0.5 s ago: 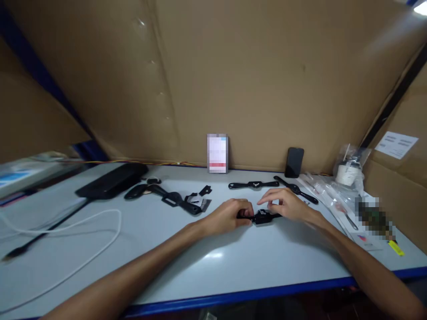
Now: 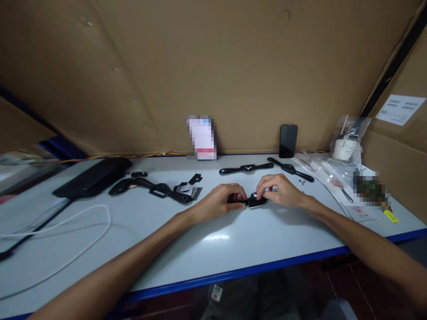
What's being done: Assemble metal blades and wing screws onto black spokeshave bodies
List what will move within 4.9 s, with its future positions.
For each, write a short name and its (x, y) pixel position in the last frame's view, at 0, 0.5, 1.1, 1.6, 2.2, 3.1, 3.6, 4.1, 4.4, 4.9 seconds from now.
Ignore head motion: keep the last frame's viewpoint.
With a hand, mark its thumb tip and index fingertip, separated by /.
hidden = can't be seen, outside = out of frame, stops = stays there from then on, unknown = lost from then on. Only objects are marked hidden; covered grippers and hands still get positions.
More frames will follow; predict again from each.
black spokeshave body: (256, 201) (256, 201) (254, 201) (253, 201) (254, 202) (250, 183) (251, 177) stops
black spokeshave body: (288, 168) (288, 168) (288, 168) (288, 168) (288, 168) (288, 168) (286, 167) (259, 197) (248, 207) (251, 206)
left hand: (245, 205)/(244, 204) (245, 205)/(244, 203) (243, 205)/(245, 203) (243, 205)/(246, 202) (235, 188)/(239, 185) (211, 170)/(217, 166) (231, 185)/(238, 185) (216, 171)/(226, 170) (218, 172)/(227, 172) (190, 171)/(187, 172)
right hand: (266, 192)/(257, 199) (261, 190)/(248, 186) (256, 197)/(254, 195) (255, 194)/(256, 198) (254, 192)/(256, 192) (262, 182)/(255, 174) (290, 169)/(290, 169) (261, 193)/(262, 194) (253, 200)/(250, 194) (266, 182)/(264, 185)

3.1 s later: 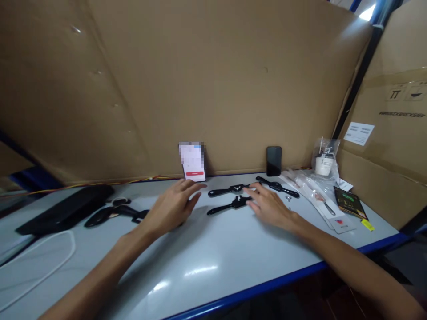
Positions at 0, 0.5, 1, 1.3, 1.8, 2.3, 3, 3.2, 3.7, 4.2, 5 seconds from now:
black spokeshave body: (276, 186) (274, 184) (248, 216) (237, 228) (240, 226) (240, 226) (241, 227) (241, 225) (242, 225) (241, 226) (247, 226)
black cap plate: (183, 202) (183, 202) (183, 202) (183, 202) (183, 203) (202, 192) (238, 217) (253, 247) (264, 276) (257, 234) (246, 223)
left hand: (200, 192)/(206, 188) (220, 207)/(227, 205) (206, 193)/(216, 191) (207, 194)/(216, 193) (179, 195)/(175, 196) (199, 191)/(199, 194) (230, 215)/(237, 213) (230, 218)/(236, 214) (234, 224)/(238, 219) (233, 229)/(238, 220) (237, 231)/(243, 222)
right hand: (250, 201)/(244, 194) (278, 187)/(278, 186) (250, 212)/(251, 213) (242, 220)/(239, 214) (254, 200)/(253, 204) (250, 201)/(249, 207) (241, 214)/(242, 210) (251, 207)/(248, 207) (264, 288)/(257, 256) (264, 239)/(248, 236) (245, 219)/(246, 221)

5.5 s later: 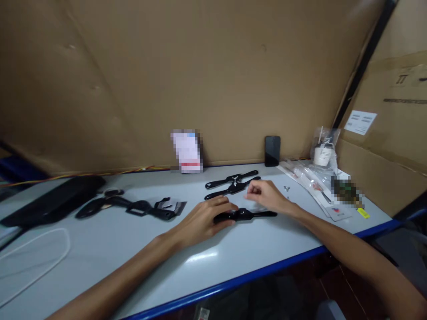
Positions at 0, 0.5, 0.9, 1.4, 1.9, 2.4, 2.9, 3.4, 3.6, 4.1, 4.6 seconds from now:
flat metal blade: (169, 204) (169, 204) (182, 195) (198, 183) (248, 188) (254, 187) (251, 188) (252, 194) (251, 198) (249, 198) (243, 202)
right hand: (246, 196)/(251, 197) (274, 169)/(274, 173) (190, 195)/(190, 197) (200, 185)/(209, 180) (251, 191)/(250, 185) (255, 187)/(250, 181) (252, 190)/(250, 182) (252, 192)/(247, 188) (251, 194)/(246, 190) (249, 197)/(247, 191) (244, 201)/(240, 197)

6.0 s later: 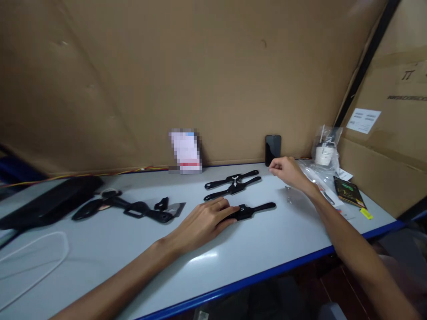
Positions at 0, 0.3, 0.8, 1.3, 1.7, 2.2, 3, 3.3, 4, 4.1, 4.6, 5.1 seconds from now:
small metal wing screw: (288, 188) (288, 187) (265, 184) (243, 205) (241, 205) (241, 205) (239, 205) (240, 205) (242, 205) (242, 205) (241, 206) hidden
right hand: (271, 172)/(267, 175) (290, 187)/(290, 186) (267, 187)/(265, 190) (243, 206)/(242, 207) (242, 204)/(242, 207) (244, 202)/(241, 205) (242, 205)/(242, 212) (242, 204)/(238, 209) (244, 202)/(246, 207) (243, 200)/(244, 205) (244, 201)/(240, 205) (238, 205)/(243, 215)

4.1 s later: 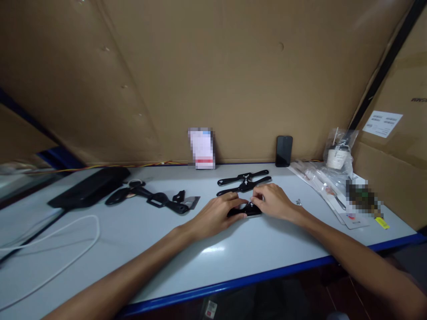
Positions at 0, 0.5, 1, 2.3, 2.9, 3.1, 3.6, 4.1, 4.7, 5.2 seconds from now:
right hand: (253, 198)/(253, 203) (254, 199)/(250, 203) (248, 202)/(252, 213) (247, 202)/(253, 213) (248, 198)/(245, 204) (256, 193)/(259, 202) (259, 200)/(264, 210) (257, 199)/(250, 200) (257, 201)/(253, 207) (259, 203)/(254, 208)

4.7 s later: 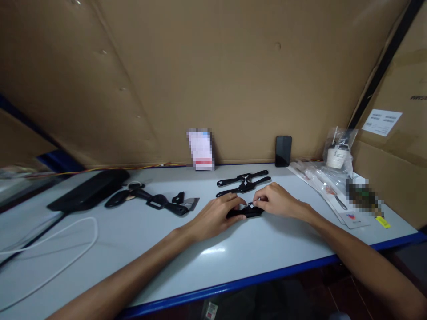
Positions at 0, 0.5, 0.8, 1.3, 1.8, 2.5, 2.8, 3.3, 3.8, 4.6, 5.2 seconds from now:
black spokeshave body: (254, 212) (253, 211) (253, 212) (253, 212) (253, 212) (252, 212) (252, 212) (251, 211) (251, 209) (254, 192) (254, 192)
black spokeshave body: (157, 202) (157, 202) (157, 202) (157, 202) (157, 202) (157, 202) (157, 202) (157, 202) (157, 202) (160, 198) (212, 222)
black cap plate: (254, 211) (254, 211) (254, 211) (254, 211) (254, 211) (254, 211) (254, 211) (254, 211) (251, 208) (254, 191) (254, 191)
small metal wing screw: (252, 205) (251, 205) (251, 206) (251, 205) (251, 205) (251, 205) (252, 204) (251, 204) (249, 204) (252, 188) (252, 188)
left hand: (244, 214)/(245, 208) (244, 214)/(243, 211) (244, 214)/(243, 212) (244, 213)/(242, 213) (244, 214)/(241, 213) (244, 214)/(242, 212) (243, 213)/(242, 212) (243, 213)/(241, 212) (235, 201)/(237, 198) (152, 203)/(163, 200) (204, 223)/(207, 222)
right hand: (257, 202)/(253, 207) (259, 203)/(254, 208) (255, 201)/(249, 202) (257, 201)/(251, 205) (257, 203)/(252, 208) (253, 206)/(248, 203) (252, 205)/(251, 206) (250, 205)/(254, 206) (262, 185)/(259, 189) (266, 176)/(262, 169) (271, 174)/(269, 175)

